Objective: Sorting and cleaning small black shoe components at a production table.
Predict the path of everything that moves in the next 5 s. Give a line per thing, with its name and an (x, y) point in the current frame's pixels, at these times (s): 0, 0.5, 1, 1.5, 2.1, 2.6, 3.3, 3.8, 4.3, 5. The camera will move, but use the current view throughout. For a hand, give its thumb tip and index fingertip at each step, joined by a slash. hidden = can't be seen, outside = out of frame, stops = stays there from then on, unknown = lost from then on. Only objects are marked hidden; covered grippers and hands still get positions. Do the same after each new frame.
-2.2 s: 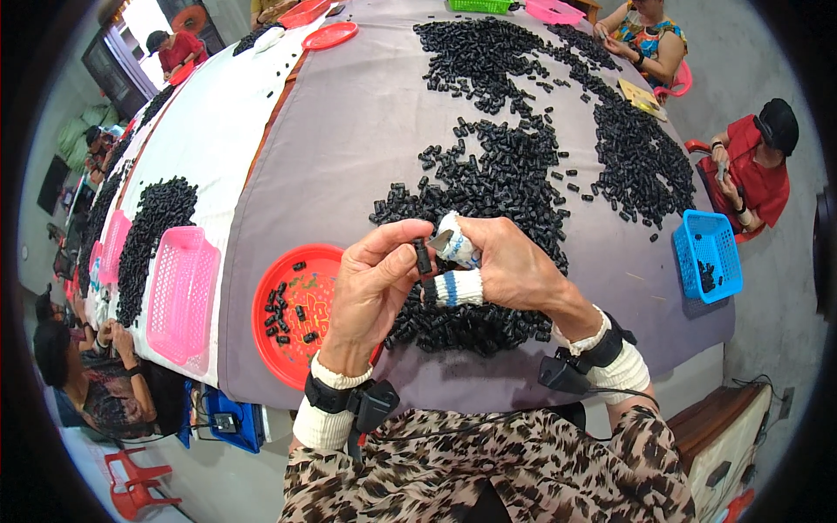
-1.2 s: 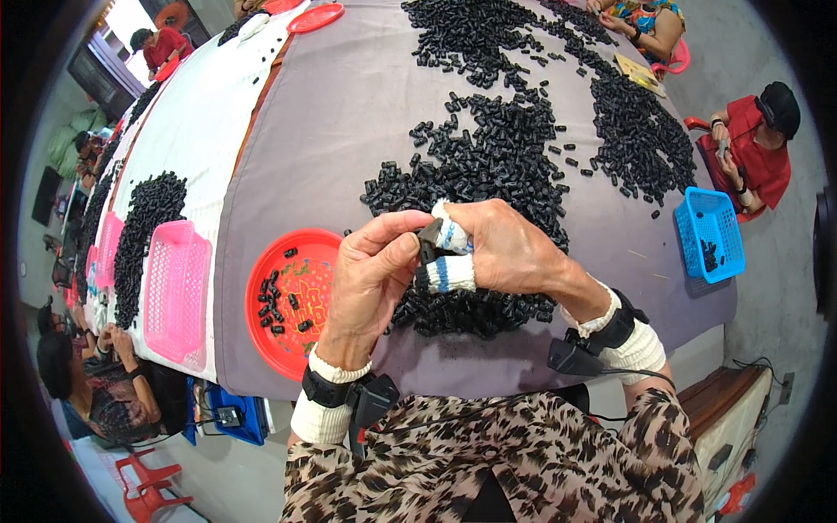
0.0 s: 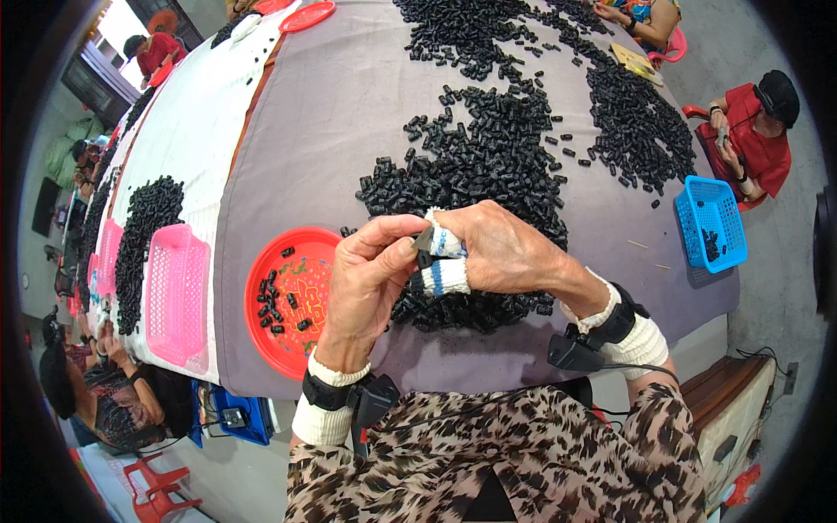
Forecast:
small trimming knife: (428, 239) (432, 224) (438, 213) (431, 222) (426, 234) (428, 238) (430, 219) (430, 223) (437, 229) (438, 225)
small black shoe component: (424, 258) (416, 243) (418, 236) (417, 244) (423, 253) (425, 255) (415, 233) (398, 231) (411, 238) (412, 239)
left hand: (408, 241)/(418, 221) (409, 248)/(413, 215) (407, 232)/(415, 206) (402, 241)/(410, 212) (406, 247)/(415, 219) (410, 248)/(419, 220) (416, 242)/(416, 211) (386, 226)/(394, 204) (398, 229)/(402, 200) (398, 235)/(406, 204)
right hand: (422, 277)/(446, 252) (420, 270)/(441, 241) (419, 255)/(447, 228) (422, 266)/(444, 239) (426, 274)/(444, 243) (430, 274)/(443, 247) (420, 261)/(443, 232) (417, 256)/(443, 227) (419, 259)/(413, 215) (421, 256)/(431, 217)

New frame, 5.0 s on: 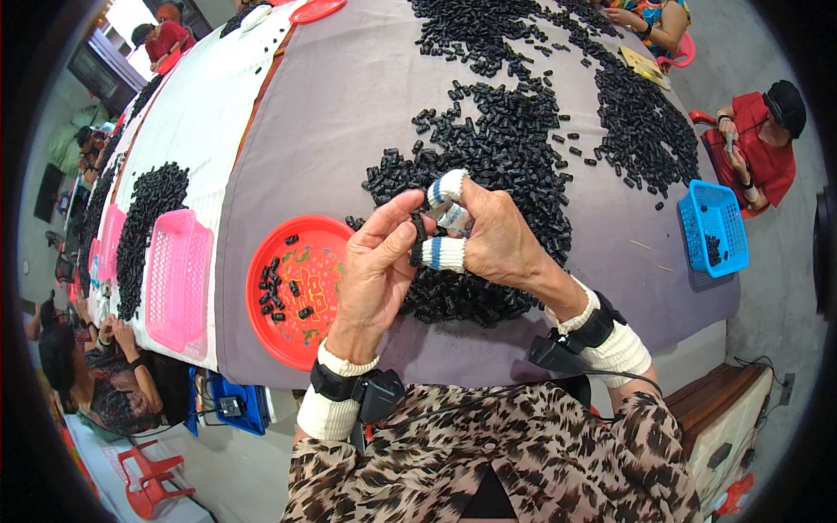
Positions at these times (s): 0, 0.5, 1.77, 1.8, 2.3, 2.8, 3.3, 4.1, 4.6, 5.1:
small trimming knife: (445, 214) (430, 219) (434, 233) (434, 233) (433, 229) (439, 217) (437, 214) (426, 227) (428, 227) (424, 234)
small black shoe component: (418, 228) (422, 237) (430, 250) (430, 250) (429, 245) (422, 237) (419, 233) (420, 243) stops
left hand: (404, 223)/(413, 193) (406, 228)/(420, 204) (412, 240)/(427, 219) (413, 239)/(427, 218) (415, 237)/(425, 213) (408, 232)/(418, 206) (410, 227)/(416, 204) (403, 227)/(417, 210) stops
right hand: (427, 245)/(438, 206) (423, 264)/(446, 228) (430, 280)/(454, 243) (430, 279)/(453, 243) (428, 266)/(447, 234) (426, 264)/(441, 234) (423, 254)/(444, 221) (435, 254)/(445, 237) (421, 265)/(446, 232) (424, 264)/(444, 237)

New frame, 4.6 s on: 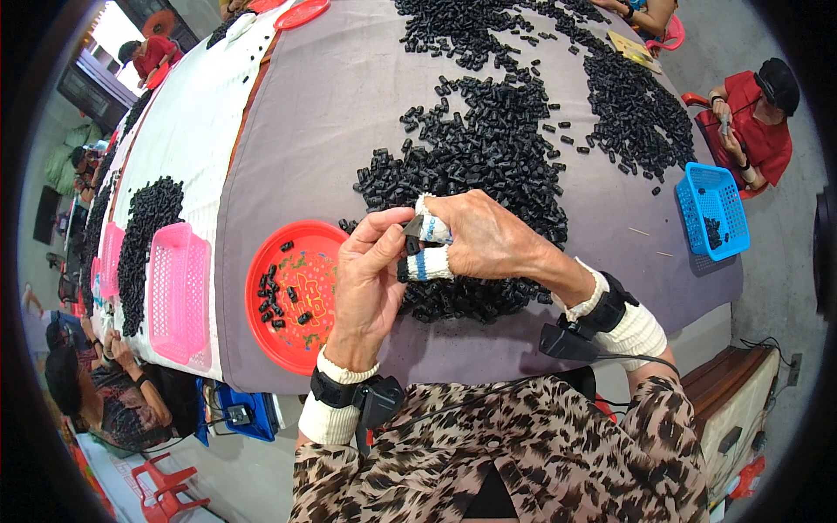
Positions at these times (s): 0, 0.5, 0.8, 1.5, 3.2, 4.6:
small trimming knife: (417, 226) (414, 233) (421, 222) (478, 182) (413, 206) (417, 223)
small black shoe component: hidden hidden hidden hidden (385, 233) (411, 242)
left hand: (393, 229)/(405, 211) (395, 230)/(405, 216) (387, 224)/(399, 208) (345, 270)/(344, 261) (360, 224)/(379, 207) (390, 226)/(406, 207)
right hand: (412, 265)/(437, 230) (415, 264)/(434, 235) (417, 260)/(429, 234) (483, 204)/(481, 202) (402, 254)/(415, 224) (420, 261)/(440, 232)

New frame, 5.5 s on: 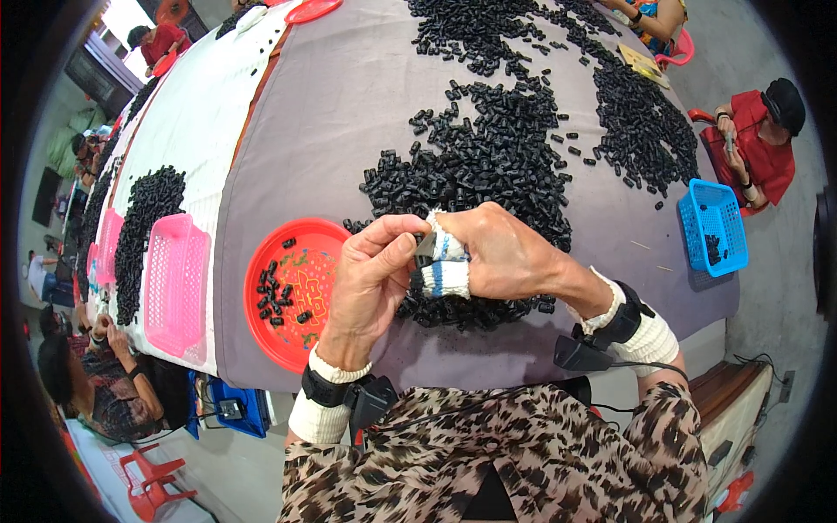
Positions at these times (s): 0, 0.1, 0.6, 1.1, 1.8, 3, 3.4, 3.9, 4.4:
small trimming knife: (428, 245) (434, 235) (432, 237) (434, 235) (430, 247) (438, 220) (427, 227) (425, 230) (428, 222)
small black shoe component: (422, 259) (422, 252) (425, 257) (426, 256) (427, 262) (418, 238) (419, 245) (420, 247) (414, 242)
right hand: (437, 271)/(450, 250) (433, 274)/(451, 247) (425, 281)/(452, 250) (428, 280)/(454, 248) (431, 283)/(454, 255) (426, 262)/(442, 234) (425, 268)/(446, 237) (427, 267)/(445, 242) (422, 264)/(440, 238)

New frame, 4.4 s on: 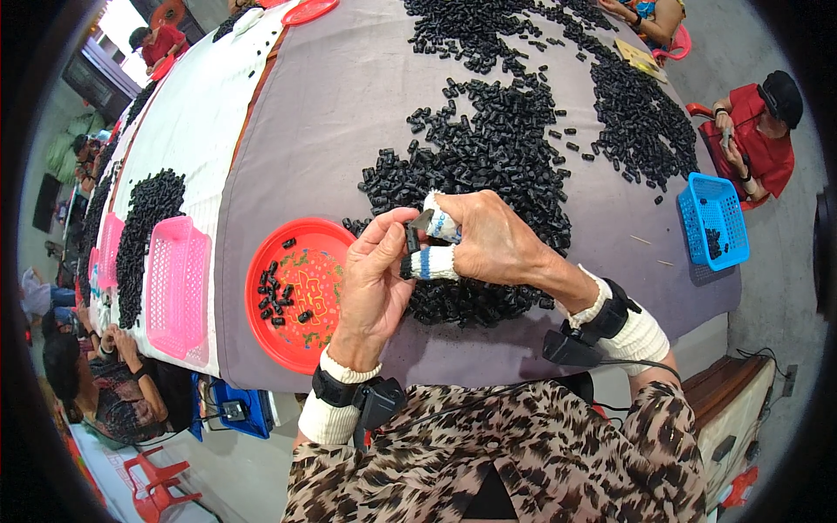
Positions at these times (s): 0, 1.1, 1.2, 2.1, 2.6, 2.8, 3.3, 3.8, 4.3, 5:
small trimming knife: (425, 220) (421, 222) (422, 223) (489, 192) (499, 211) (496, 212) (486, 212) (459, 201) (437, 198) (420, 207)
small black shoe component: hidden hidden hidden hidden hidden hidden hidden (433, 222) (395, 212) (398, 226)
left hand: (392, 225)/(409, 210) (386, 239)/(398, 213) (386, 241)/(398, 214) (424, 260)/(419, 255) (459, 255)/(448, 248) (457, 255)/(446, 249) (454, 256)/(449, 244) (436, 235)/(428, 216) (389, 220)/(389, 186) (377, 223)/(397, 195)
right hand: (420, 261)/(437, 235) (420, 262)/(437, 233) (419, 265)/(436, 236) (497, 210)/(506, 214) (502, 231)/(512, 228) (498, 235)/(507, 234) (485, 236)/(493, 232) (447, 231)/(449, 208) (412, 227)/(413, 196) (405, 259)/(429, 219)

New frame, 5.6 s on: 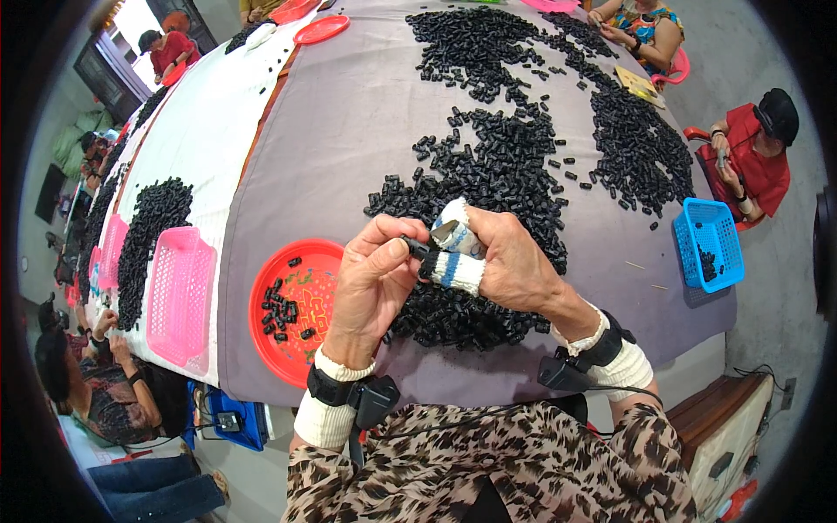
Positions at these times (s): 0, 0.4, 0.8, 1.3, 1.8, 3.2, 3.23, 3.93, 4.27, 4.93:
small trimming knife: (447, 231) (459, 235) (467, 239) (469, 243) (475, 247) (441, 253) stops
small black shoe component: (416, 247) (426, 243) (429, 246) (434, 242) (436, 245) (436, 272) stops
left hand: (396, 237)/(405, 226) (401, 230)/(416, 211) (412, 225)/(424, 214) (416, 245)/(421, 227) (410, 233)/(427, 225) (419, 258)/(437, 238) (419, 259)/(437, 238) (422, 253)/(439, 236) (420, 253)/(439, 235) (418, 256)/(434, 240)
right hand: (429, 263)/(448, 245) (438, 256)/(454, 238) (439, 257)/(452, 231) (448, 258)/(449, 226) (447, 261)/(457, 236) (435, 299)/(449, 262) (435, 300)/(449, 263) (440, 287)/(459, 262) (438, 297)/(452, 260) (432, 291)/(457, 261)

